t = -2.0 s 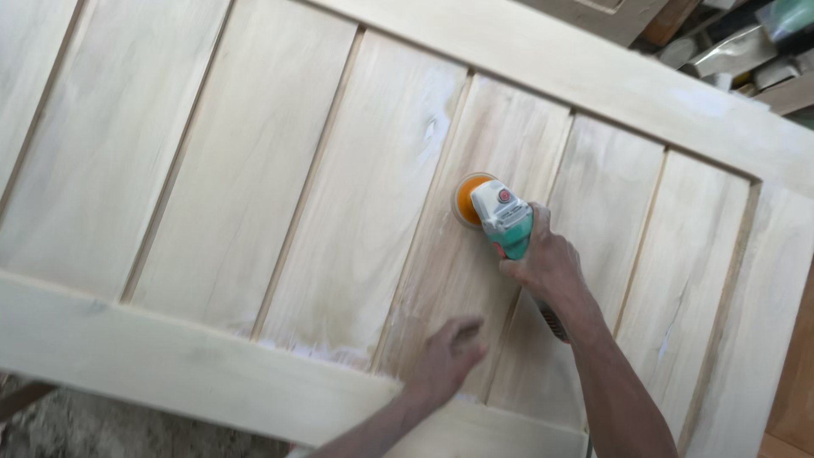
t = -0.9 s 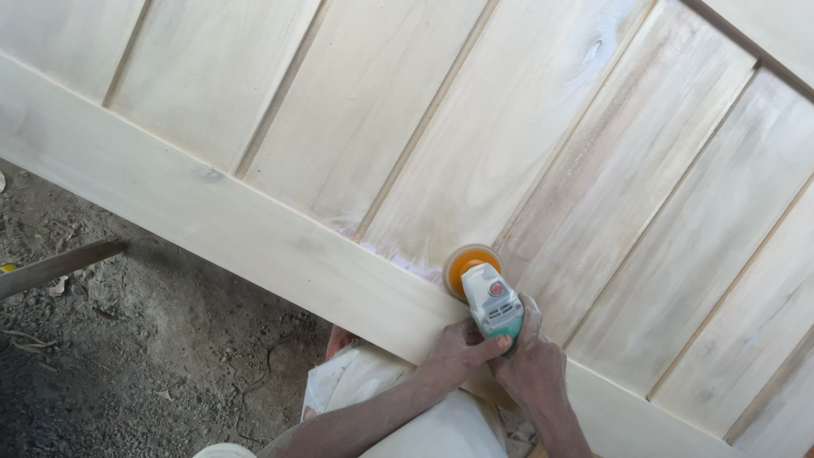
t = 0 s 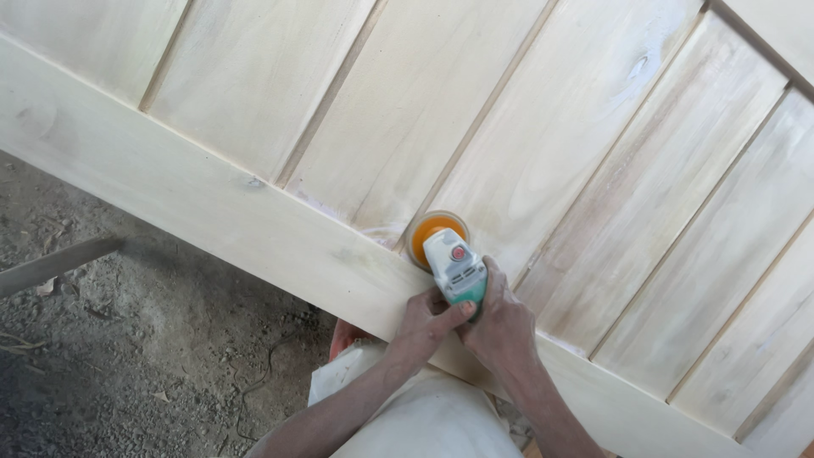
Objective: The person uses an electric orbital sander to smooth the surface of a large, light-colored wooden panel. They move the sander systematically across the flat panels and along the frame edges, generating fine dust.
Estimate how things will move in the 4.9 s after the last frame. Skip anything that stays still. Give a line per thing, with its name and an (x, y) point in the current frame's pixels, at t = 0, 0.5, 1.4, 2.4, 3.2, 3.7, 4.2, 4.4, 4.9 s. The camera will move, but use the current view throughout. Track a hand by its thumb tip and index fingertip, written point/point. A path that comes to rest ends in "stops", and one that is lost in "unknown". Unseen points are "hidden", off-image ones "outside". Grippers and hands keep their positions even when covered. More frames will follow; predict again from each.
teal and white electric sander with orange disc: (458, 272) (451, 264) (466, 276) (457, 260) (458, 237) (496, 206) (566, 79) (594, 9) outside
left hand: (470, 307)/(467, 293) (463, 299)/(460, 282) (480, 309)/(475, 300) (478, 287)/(482, 283) (477, 263)/(475, 256) (520, 230)/(512, 215) (588, 94)/(571, 108) (617, 21)/(599, 59) outside
right hand: (458, 311)/(493, 256) (453, 306)/(488, 249) (470, 318)/(502, 261) (478, 312)/(491, 239) (474, 285)/(496, 217) (513, 251)/(536, 188) (552, 144)/(606, 63) (568, 82)/outside outside

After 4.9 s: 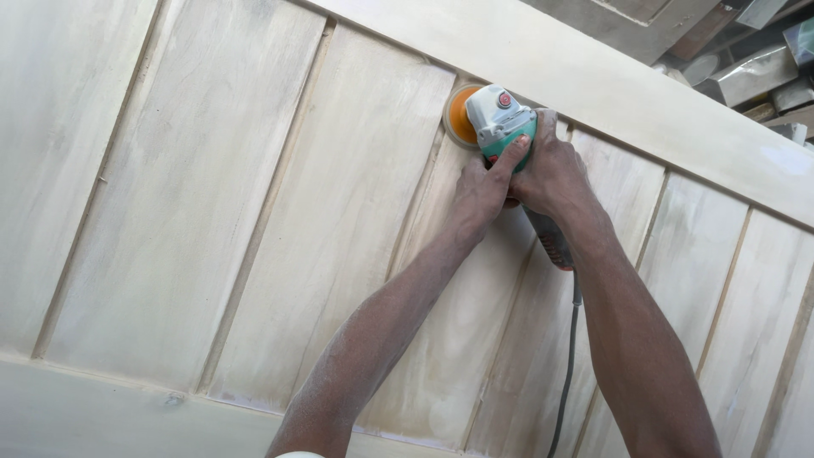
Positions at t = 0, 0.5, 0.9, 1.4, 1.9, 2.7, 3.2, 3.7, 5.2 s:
teal and white electric sander with orange disc: (504, 127) (541, 142) (568, 155) (505, 112) (463, 97) (529, 199) (546, 140) (519, 219) (506, 399)
left hand: (521, 142)/(509, 166) (563, 156)/(542, 182) (597, 168)/(556, 183) (521, 125)/(497, 154) (477, 107)/(470, 129) (548, 221)/(530, 225) (570, 152)/(549, 166) (543, 235)/(524, 231) (535, 438)/(516, 408)
right hand: (498, 182)/(541, 115) (528, 185)/(581, 132) (553, 195)/(606, 152) (491, 159)/(545, 109) (456, 144)/(506, 96) (513, 235)/(567, 201) (534, 179)/(580, 144) (514, 274)/(553, 206) (515, 457)/(539, 373)

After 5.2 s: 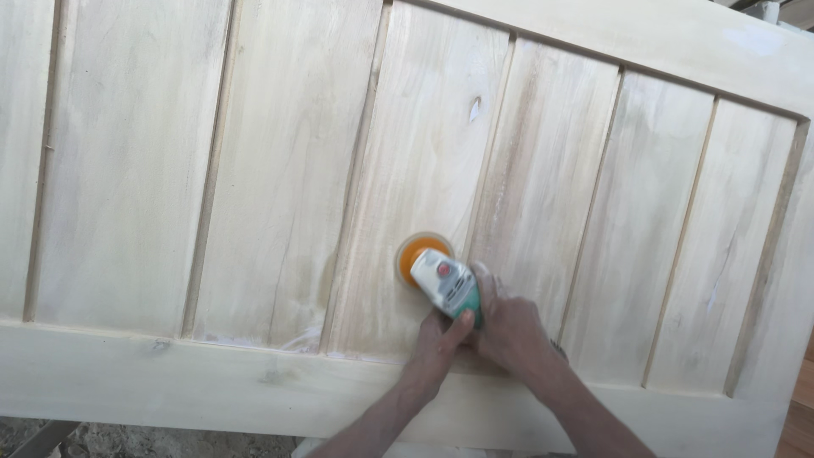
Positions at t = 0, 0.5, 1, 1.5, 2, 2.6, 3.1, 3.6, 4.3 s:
teal and white electric sander with orange disc: (450, 288) (464, 269) (493, 122) (467, 127) (467, 336) (459, 385) (429, 385) (431, 382) (465, 339)
left hand: (470, 311)/(464, 298) (489, 291)/(486, 277) (515, 134)/(500, 149) (485, 142)/(491, 165) (489, 365)/(478, 341) (480, 420)/(466, 386) (447, 423)/(440, 388) (450, 419)/(443, 384) (487, 369)/(477, 348)
right hand: (462, 340)/(482, 261) (489, 309)/(497, 242) (497, 175)/(529, 105) (480, 179)/(502, 112) (481, 387)/(492, 308) (469, 426)/(486, 359) (444, 427)/(459, 360) (444, 425)/(459, 355) (470, 393)/(494, 318)

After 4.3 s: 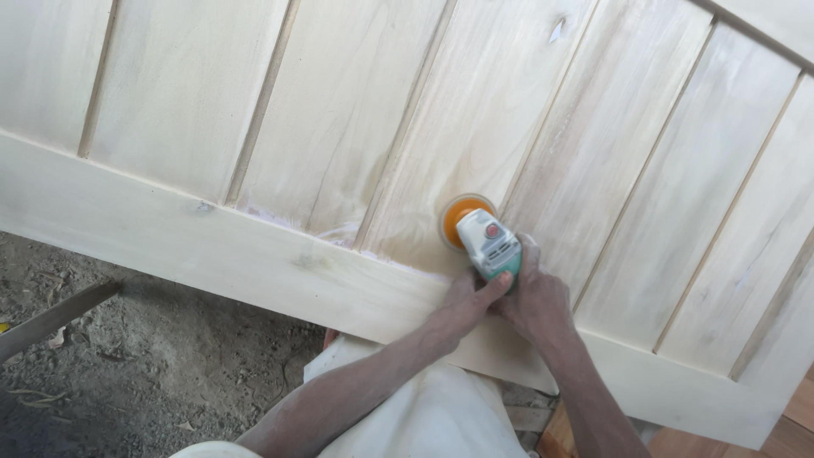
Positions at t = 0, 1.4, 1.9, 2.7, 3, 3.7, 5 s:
teal and white electric sander with orange disc: (492, 248) (568, 8) (509, 97) (466, 249) (426, 266) (431, 260) (507, 46)
left hand: (510, 274)/(498, 264) (590, 6)/(562, 38) (522, 111)/(524, 129) (481, 272)/(474, 255) (439, 287)/(444, 271) (446, 281)/(453, 261) (522, 54)/(515, 76)
right hand: (484, 299)/(527, 235) (561, 61)/outside (505, 145)/(552, 82) (462, 304)/(500, 227) (438, 316)/(458, 239) (445, 312)/(466, 233) (499, 102)/(551, 31)

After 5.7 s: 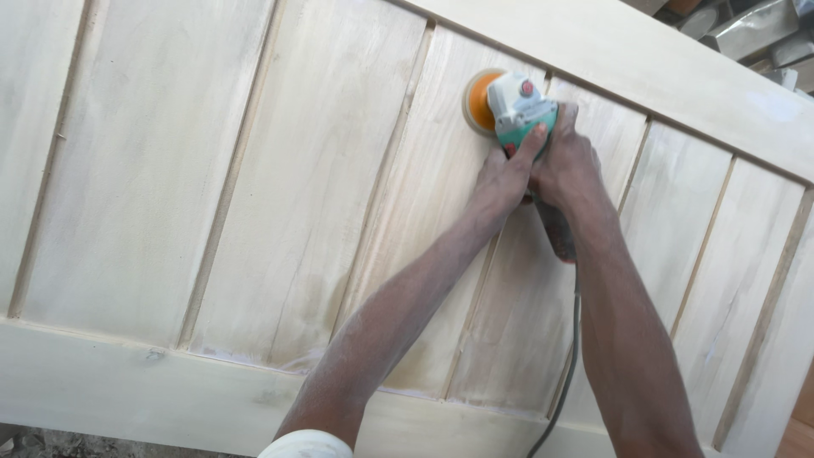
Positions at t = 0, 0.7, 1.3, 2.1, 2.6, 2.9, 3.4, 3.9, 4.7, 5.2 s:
teal and white electric sander with orange disc: (523, 116) (482, 72) (501, 197) (473, 407) (446, 390) (440, 370) (458, 385) (429, 411) (484, 198) (483, 214)
left hand: (541, 127)/(518, 146) (496, 88)/(492, 115) (518, 219)/(507, 229) (492, 447)/(480, 418) (467, 429)/(460, 403) (457, 409)/(461, 390) (477, 425)/(470, 393) (449, 449)/(444, 416) (425, 379)/(423, 316) (382, 331)/(367, 302)
right hand: (512, 157)/(560, 107) (474, 128)/(526, 71) (496, 238)/(541, 183) (472, 456)/(505, 387) (456, 450)/(482, 371) (448, 425)/(473, 354) (456, 444)/(489, 365) outside/(462, 387) (484, 250)/(521, 192) (479, 266)/(516, 216)

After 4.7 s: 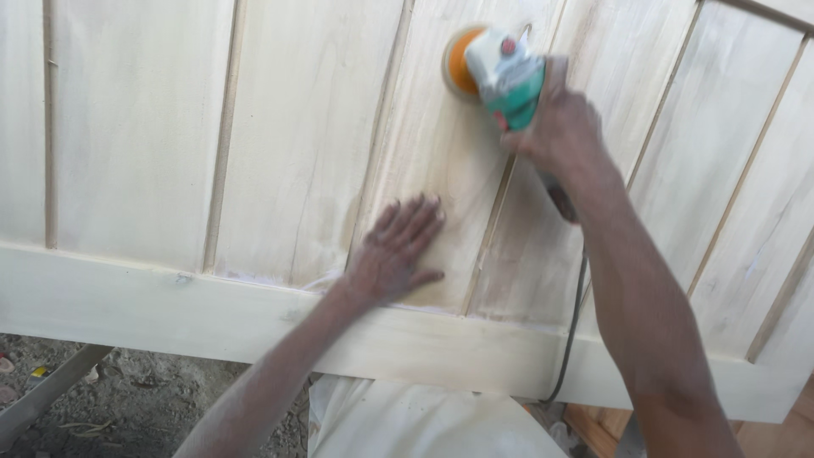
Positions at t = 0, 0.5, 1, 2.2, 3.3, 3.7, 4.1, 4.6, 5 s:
teal and white electric sander with orange disc: (509, 76) (507, 95) (465, 291) (439, 311) (268, 259) (280, 241) (285, 253) (259, 272) (248, 268)
left hand: (443, 274)/(440, 212) (397, 220)/(380, 189) (485, 337)/(489, 317) (457, 347)/(457, 327) (271, 293)/(302, 278) (280, 282)/(306, 268) (289, 293)/(314, 282) (261, 304)/(288, 280) (258, 296)/(284, 283)
right hand: (508, 140)/(552, 66) (502, 158)/(545, 96) (480, 330)/(501, 269) (446, 364)/(475, 288) (277, 320)/(303, 235) (288, 302)/(316, 223) (303, 314)/(319, 234) (286, 319)/(293, 245) (277, 315)/(281, 237)

